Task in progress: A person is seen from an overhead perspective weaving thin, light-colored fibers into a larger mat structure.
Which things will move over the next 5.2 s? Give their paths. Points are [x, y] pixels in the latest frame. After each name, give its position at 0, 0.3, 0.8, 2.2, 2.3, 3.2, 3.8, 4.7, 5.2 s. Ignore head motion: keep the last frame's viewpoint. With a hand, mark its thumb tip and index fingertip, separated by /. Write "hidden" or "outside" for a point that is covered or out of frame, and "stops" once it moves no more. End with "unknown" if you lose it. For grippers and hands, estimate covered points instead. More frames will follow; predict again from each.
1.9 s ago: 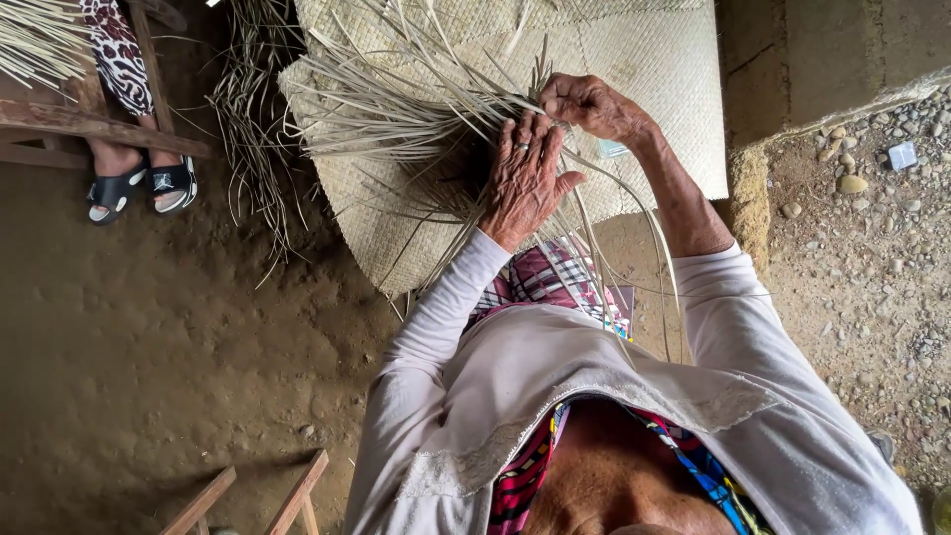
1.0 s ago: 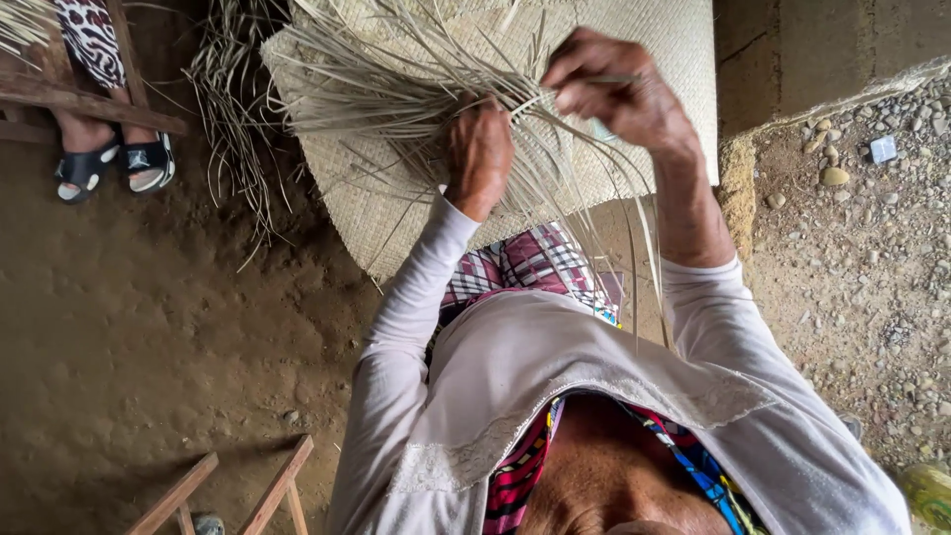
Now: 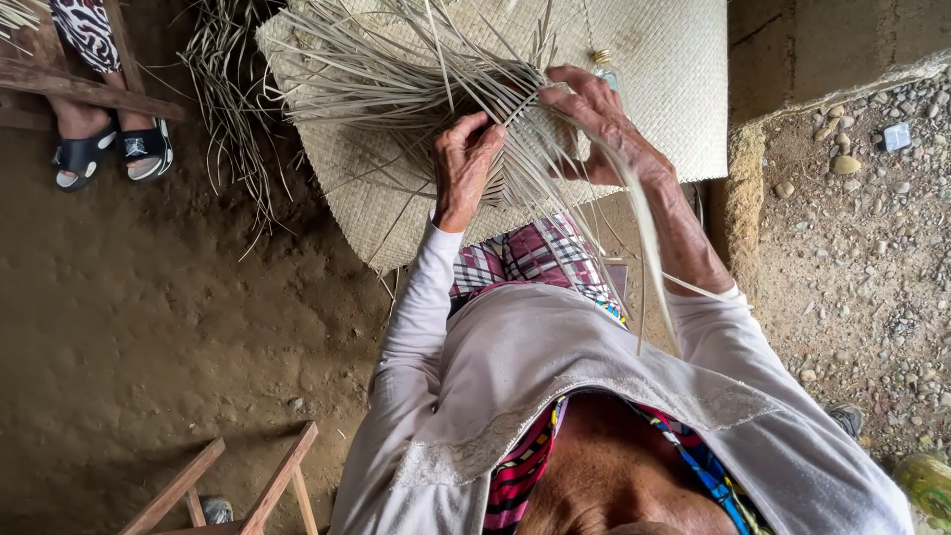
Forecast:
left hand: [501, 127]/[494, 117] [502, 129]/[496, 118] [498, 132]/[495, 119] [512, 128]/[468, 65] [510, 126]/[472, 63] [503, 123]/[506, 115] [503, 119]/[506, 117] [509, 116]/[484, 82] [514, 115]/[504, 110]
right hand: [555, 171]/[545, 90] [527, 93]/[533, 82] [498, 119]/[502, 109] [525, 69]/[521, 67] [519, 98]/[533, 80] [526, 85]/[518, 81] [513, 126]/[511, 120] [556, 83]/[529, 103] [543, 91]/[522, 99]

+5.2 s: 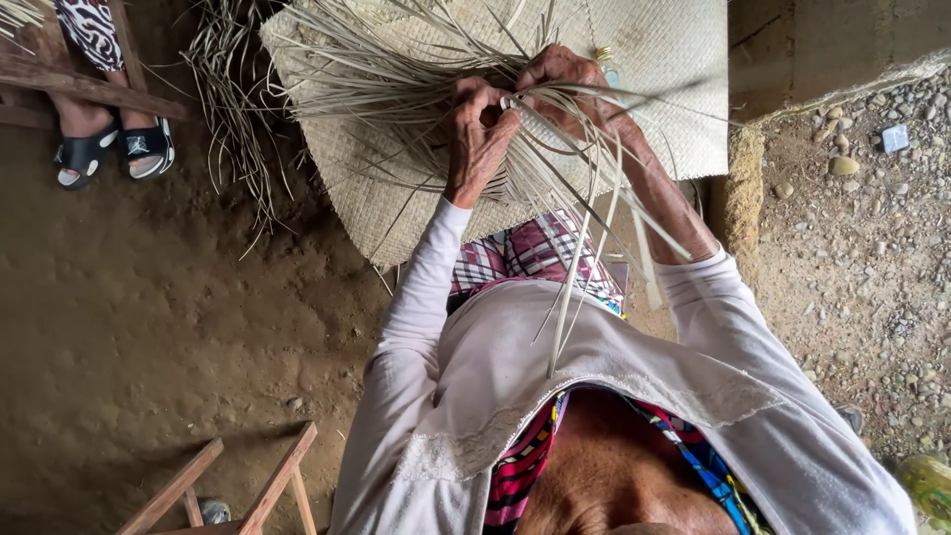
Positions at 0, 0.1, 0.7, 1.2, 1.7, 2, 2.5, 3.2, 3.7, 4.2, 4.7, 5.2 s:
pale fiber strands of the unfinished woven mat: [475, 92] [477, 92] [480, 94] [482, 93] [490, 90] [500, 87] [499, 90] [494, 94] [493, 90] [492, 92] [491, 85] [494, 84]
left hand: [517, 111]/[507, 107] [509, 115]/[503, 106] [510, 111]/[508, 98] [521, 106]/[487, 78] [485, 85]/[515, 79] [526, 122]/[541, 100] [535, 97]/[538, 60] [520, 103]/[509, 89] [519, 99]/[501, 70] [526, 90]/[511, 74] [519, 89]/[511, 77] [530, 82]/[519, 83]
right hand: [546, 88]/[525, 96] [515, 102]/[511, 99] [512, 88]/[514, 90] [528, 79]/[526, 86] [549, 107]/[545, 71] [554, 98]/[544, 63] [540, 105]/[531, 69] [535, 99]/[534, 92] [589, 66]/[548, 60] [538, 104]/[542, 93] [542, 74]/[537, 55] [551, 81]/[545, 79]

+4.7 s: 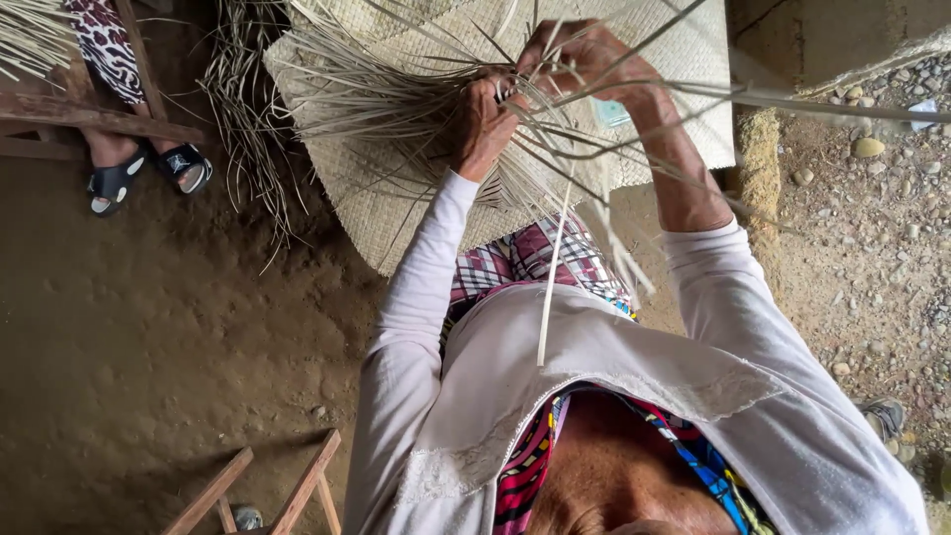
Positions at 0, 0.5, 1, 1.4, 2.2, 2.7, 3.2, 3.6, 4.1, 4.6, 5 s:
pale fiber strands of the unfinished woven mat: [484, 98] [484, 98] [486, 95] [490, 96] [491, 103] [466, 94] [474, 96] [469, 74] [467, 79] stops
left hand: [515, 99]/[506, 87] [522, 93]/[512, 94] [529, 99]/[506, 82] [519, 90]/[515, 96] [512, 94]/[509, 81] [464, 44]/[458, 50] [560, 105]/[539, 66] [556, 123]/[554, 105] [566, 139]/[549, 95] [575, 151]/[547, 93] [579, 151]/[552, 99]
right hand: [529, 87]/[523, 69] [537, 94]/[531, 92] [524, 77]/[525, 74] [529, 80]/[532, 84] [573, 77]/[525, 94] [614, 138]/[559, 204] [585, 209]/[558, 222] [546, 65]/[545, 67] [524, 69]/[543, 79] [538, 68]/[544, 82] [524, 73]/[528, 84]

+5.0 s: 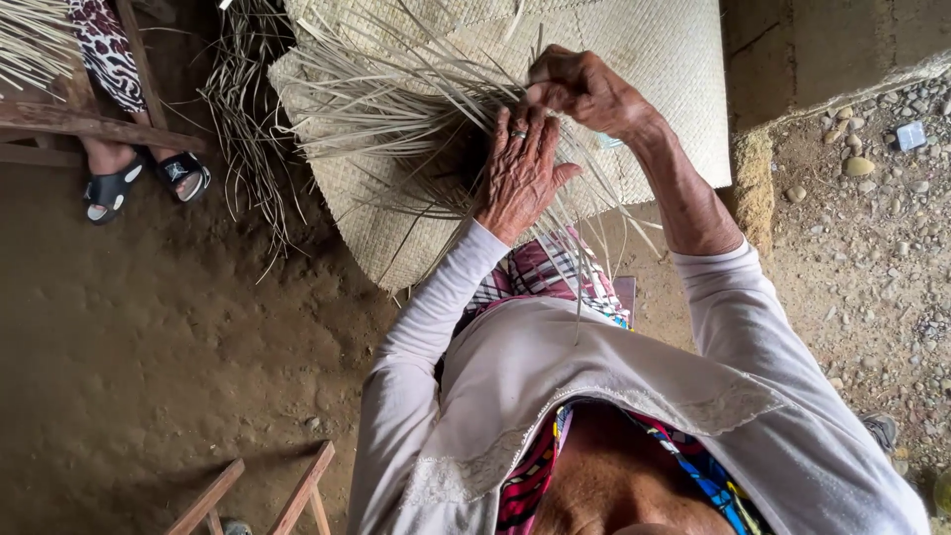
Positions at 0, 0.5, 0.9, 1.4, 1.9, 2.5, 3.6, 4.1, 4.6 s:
pale fiber strands of the unfinished woven mat: [473, 107] [463, 120] [464, 110] [460, 111] [463, 113] [457, 113] [456, 117] [462, 115] [464, 117]
left hand: [582, 171]/[556, 120] [517, 124]/[494, 114] [491, 137]/[472, 127] [493, 145]/[482, 127] [491, 144]/[484, 129] [488, 140]/[488, 141] [488, 137]/[486, 128] [506, 138]/[468, 93] [502, 132]/[475, 76]
right hand: [529, 95]/[533, 106] [517, 135]/[502, 131] [593, 158]/[579, 111] [528, 146]/[513, 111] [516, 146]/[509, 122] [501, 135]/[496, 133] [501, 147]/[499, 140] [490, 104]/[508, 98] [494, 123]/[497, 111]

